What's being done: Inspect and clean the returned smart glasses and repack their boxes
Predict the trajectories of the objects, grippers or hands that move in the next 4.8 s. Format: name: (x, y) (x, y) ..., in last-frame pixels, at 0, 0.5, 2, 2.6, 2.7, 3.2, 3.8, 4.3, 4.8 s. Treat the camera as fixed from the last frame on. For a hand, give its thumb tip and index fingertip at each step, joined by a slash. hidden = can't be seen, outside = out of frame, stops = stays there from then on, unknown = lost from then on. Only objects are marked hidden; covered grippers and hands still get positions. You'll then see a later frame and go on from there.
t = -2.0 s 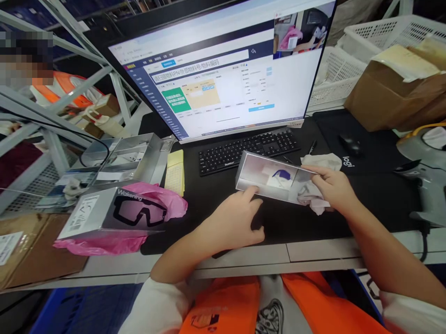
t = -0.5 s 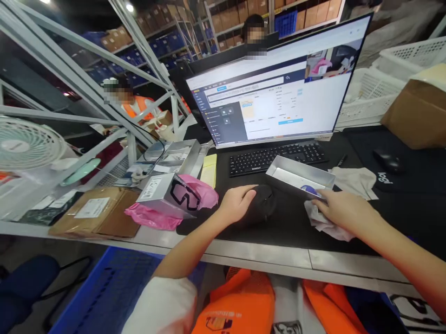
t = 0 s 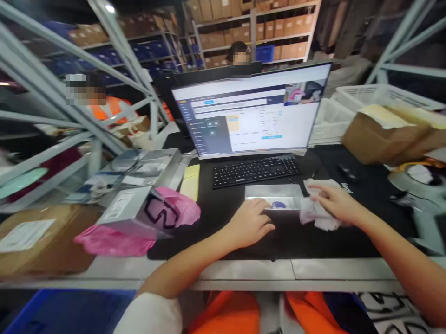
grey pouch with blue drawstring: (318, 212) (340, 202) stops
black glasses case: (261, 232) (258, 226) (265, 238) (263, 234) (263, 234) (268, 241) (266, 241) (260, 240) (256, 246)
black-framed smart glasses: hidden hidden hidden hidden hidden hidden hidden (265, 235) (254, 244)
left hand: (275, 226)/(269, 222) (275, 222)/(272, 220) (277, 253)/(287, 223) (273, 255)/(281, 220) (277, 250)/(279, 219) (272, 236)/(280, 231) (236, 237)/(247, 232) (221, 228)/(229, 224) (239, 247)/(244, 238)
right hand: (310, 195)/(304, 188) (336, 167)/(341, 162) (350, 163)/(345, 162) (283, 237)/(288, 248) (283, 235)/(291, 247) (272, 233)/(275, 241) (284, 243)/(291, 247) (277, 257)/(291, 263) (261, 246)/(257, 232)

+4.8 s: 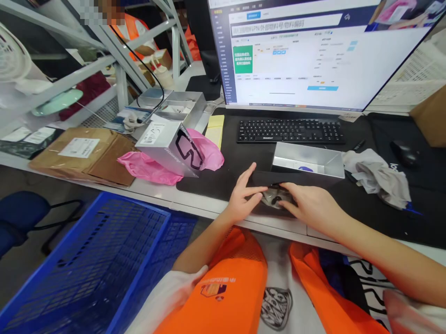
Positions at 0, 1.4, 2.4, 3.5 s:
black glasses case: (276, 199) (279, 187) (273, 186) (273, 186)
black-framed smart glasses: (276, 196) (282, 189) (313, 151) (327, 164)
beige cleaning cloth: (270, 199) (276, 191) (243, 158) (233, 156)
left hand: (261, 194)/(266, 189) (268, 207)/(269, 170) (224, 145)/(229, 146) (315, 152)/(306, 153)
right hand: (282, 199)/(280, 187) (297, 188)/(288, 178) (318, 161)/(315, 152) (331, 170)/(319, 160)

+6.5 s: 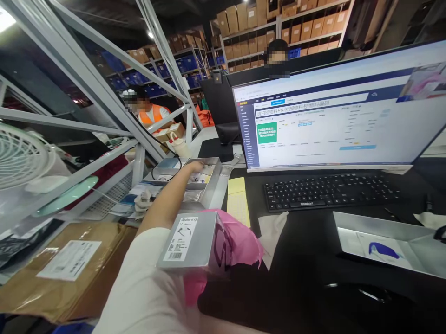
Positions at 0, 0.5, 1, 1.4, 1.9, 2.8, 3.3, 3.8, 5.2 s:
grey pouch with blue drawstring: outside outside outside outside outside outside outside (413, 231) outside
white tissue wrap: hidden hidden hidden hidden hidden outside outside (416, 236) (416, 224)
small white square packet: hidden (205, 158) (284, 213) (367, 281) (373, 296) (348, 287) stops
left hand: (210, 168)/(208, 166) (205, 156)/(203, 155) (300, 226)/(306, 191) (388, 301)/(388, 293) (395, 321)/(400, 319) (411, 333)/(409, 302) outside outside/(412, 207) (385, 208)/(361, 208)

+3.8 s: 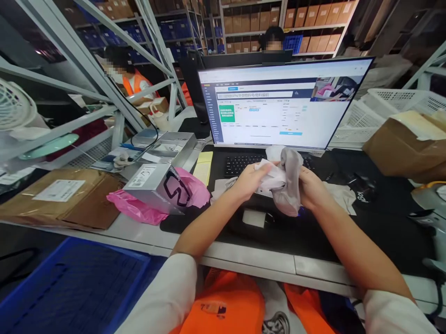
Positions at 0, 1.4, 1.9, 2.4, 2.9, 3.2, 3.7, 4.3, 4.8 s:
grey pouch with blue drawstring: (288, 183) (320, 178) (339, 182) (367, 189) (303, 204) (295, 204) (290, 223) (262, 221) (281, 238)
white tissue wrap: (270, 176) (265, 167) (272, 182) (280, 200) (269, 199) (265, 196) (257, 209) (236, 235) (262, 225)
left hand: (275, 163)/(280, 164) (246, 155)/(250, 162) (259, 164)/(258, 169) (277, 185)/(282, 184) (269, 180)/(278, 182) (271, 188)/(278, 190) (244, 200)/(250, 203) (239, 224)/(240, 226) (246, 216)/(245, 220)
right hand: (286, 167)/(283, 168) (305, 169)/(310, 170) unknown

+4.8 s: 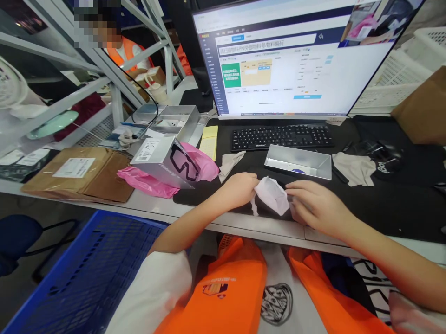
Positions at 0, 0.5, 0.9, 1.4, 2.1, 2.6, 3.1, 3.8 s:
grey pouch with blue drawstring: (293, 206) (300, 196) (287, 196) (292, 185) (345, 152) (334, 152) (334, 152) hidden
black glasses case: (272, 206) (272, 206) (272, 202) (263, 194) (306, 161) (307, 161) (303, 163) (319, 156)
black-framed smart glasses: (373, 153) (373, 153) (373, 153) (373, 153) (373, 144) (403, 117) (385, 79) (369, 135)
white tissue wrap: (272, 195) (271, 184) (277, 179) (270, 167) (349, 127) (343, 124) stops
left hand: (255, 186)/(255, 191) (263, 185)/(261, 193) (255, 207)/(257, 181) (251, 193)/(245, 185) (295, 166)/(287, 152) (298, 166)/(301, 136) (282, 169)/(295, 140) (318, 144)/(325, 130)
right hand: (293, 202)/(282, 196) (300, 200)/(295, 194) (297, 205)/(290, 194) (388, 192)/(381, 187) (374, 154)/(379, 152) (405, 127)/(410, 119) (382, 104)/(385, 91) (358, 142)/(349, 119)

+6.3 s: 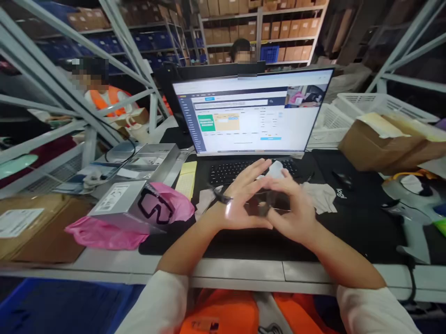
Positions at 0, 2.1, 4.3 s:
black-framed smart glasses: (254, 202) (230, 191) (246, 186)
beige cleaning cloth: (320, 197) (239, 179) (267, 183)
left hand: (274, 225)/(277, 175) (242, 191)/(245, 168) (226, 186)/(236, 166)
right hand: (272, 201)/(280, 185) (253, 210)/(246, 202) (296, 171)/(278, 172)

